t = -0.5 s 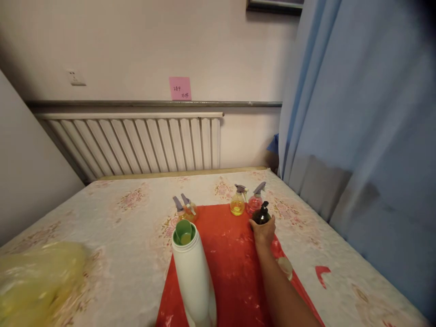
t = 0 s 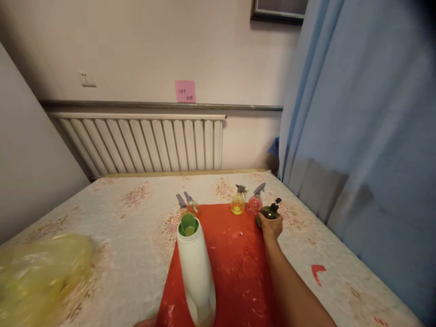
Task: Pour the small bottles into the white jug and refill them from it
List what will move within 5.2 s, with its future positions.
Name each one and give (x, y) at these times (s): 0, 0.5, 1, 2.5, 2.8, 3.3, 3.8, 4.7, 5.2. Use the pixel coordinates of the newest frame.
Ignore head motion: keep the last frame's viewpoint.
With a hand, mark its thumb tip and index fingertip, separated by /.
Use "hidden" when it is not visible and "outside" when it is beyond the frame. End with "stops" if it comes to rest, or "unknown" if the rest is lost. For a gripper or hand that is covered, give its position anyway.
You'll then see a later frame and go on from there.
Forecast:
dark green round bottle: (268, 217) (253, 246) outside (229, 247) (216, 225) (207, 221) (205, 220) stops
black pump head with tube: (275, 205) (258, 218) (241, 314) (146, 283) (152, 273) (159, 275) (155, 274) stops
right hand: (259, 212)/(274, 213) (251, 251)/(258, 223) outside/(231, 309) (231, 267)/(222, 225) (220, 244)/(209, 208) (215, 236)/(199, 207) (214, 229)/(197, 208) (210, 229)/(194, 207) (206, 229)/(194, 207)

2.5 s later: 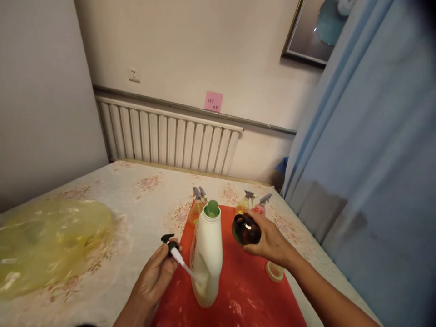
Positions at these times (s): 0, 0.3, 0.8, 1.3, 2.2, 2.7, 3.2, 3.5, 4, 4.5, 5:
dark green round bottle: (247, 230) (238, 212) (230, 207) (230, 205) (228, 205) (229, 205) (229, 204) (229, 204) stops
left hand: (172, 246)/(174, 237) (176, 242)/(179, 237) (177, 248)/(180, 243) stops
right hand: (246, 245)/(242, 213) (239, 226)/(233, 198) (235, 220)/(225, 195) (236, 214)/(224, 196) (233, 213)/(222, 194) (230, 212)/(222, 194) (231, 211)/(223, 194) (231, 211)/(222, 195) (231, 209)/(224, 195) stops

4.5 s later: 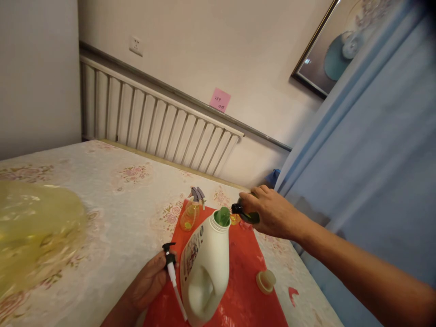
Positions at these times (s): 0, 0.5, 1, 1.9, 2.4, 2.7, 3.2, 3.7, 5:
dark green round bottle: (249, 211) (248, 210) (247, 209) (246, 206) (246, 205) (245, 204) (244, 203) (243, 201) (243, 217)
black pump head with tube: (169, 255) (169, 255) (170, 256) (170, 256) (170, 257) (170, 257) (170, 256) (170, 256) (158, 257)
right hand: (253, 217)/(243, 202) (251, 216)/(243, 201) (248, 216)/(242, 200) (250, 215)/(238, 197) (251, 213)/(238, 198) (250, 212)/(235, 197) (250, 211)/(234, 196) (249, 209)/(235, 196) (250, 231)/(237, 203)

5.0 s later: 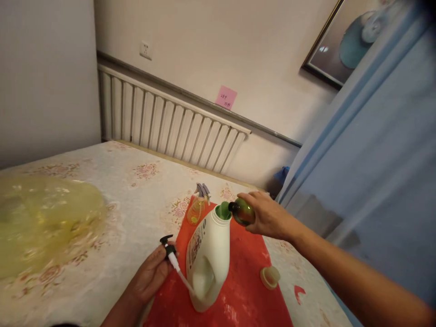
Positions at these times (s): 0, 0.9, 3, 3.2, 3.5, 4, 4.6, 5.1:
dark green round bottle: (243, 212) (264, 284) (217, 202) stops
black pump head with tube: (168, 247) (195, 216) (221, 189) stops
clear yellow spray bottle: (241, 214) (241, 214) (241, 214) (242, 210) (241, 209) (241, 235) (245, 313) (237, 319)
grey and pale green spray head: hidden (253, 198) (253, 198) (252, 199) (250, 197) (261, 210) (268, 265) (276, 292)
left hand: (170, 247)/(174, 241) (241, 237)/(234, 224) unknown
right hand: (250, 225)/(238, 198) (268, 305)/(259, 261) (246, 211)/(255, 209) (241, 208)/(251, 207) (243, 206)/(247, 205) (247, 241)/(252, 222) outside/(248, 290) outside/(248, 289)

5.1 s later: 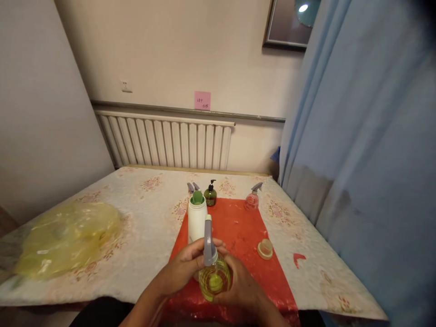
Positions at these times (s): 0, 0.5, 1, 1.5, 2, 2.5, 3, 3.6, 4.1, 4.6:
clear yellow spray bottle: (215, 278) (215, 276) (216, 264) (214, 270) (214, 267) (214, 261) (211, 260) (217, 235) (218, 199) (216, 194)
grey and pale green spray head: (208, 243) (207, 245) (211, 233) (210, 236) (178, 222) (169, 185) (175, 193) (134, 210) (154, 243) (152, 246)
left hand: (213, 256)/(219, 243) (216, 256)/(221, 244) (222, 256)/(221, 234) (215, 252)/(215, 239) (194, 230)/(199, 223) (187, 199)/(191, 193) (186, 202)/(193, 197) (154, 215)/(155, 216) (168, 250)/(168, 249) (167, 252)/(168, 252)
right hand: (212, 300)/(210, 252) (210, 295)/(210, 254) (210, 281)/(212, 252) (208, 288)/(210, 252) (210, 285)/(210, 254) (211, 278)/(210, 246) (207, 277)/(208, 247) (215, 247)/(216, 221) (223, 206)/(217, 188) (223, 198)/(214, 183)

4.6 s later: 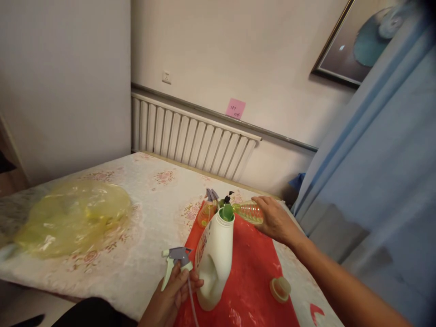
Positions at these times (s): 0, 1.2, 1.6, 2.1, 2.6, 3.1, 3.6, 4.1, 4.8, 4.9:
right hand: (259, 220)/(251, 200) (262, 218)/(251, 197) (263, 218)/(252, 196) (264, 216)/(252, 196) (265, 215)/(252, 194) (265, 214)/(251, 194) stops

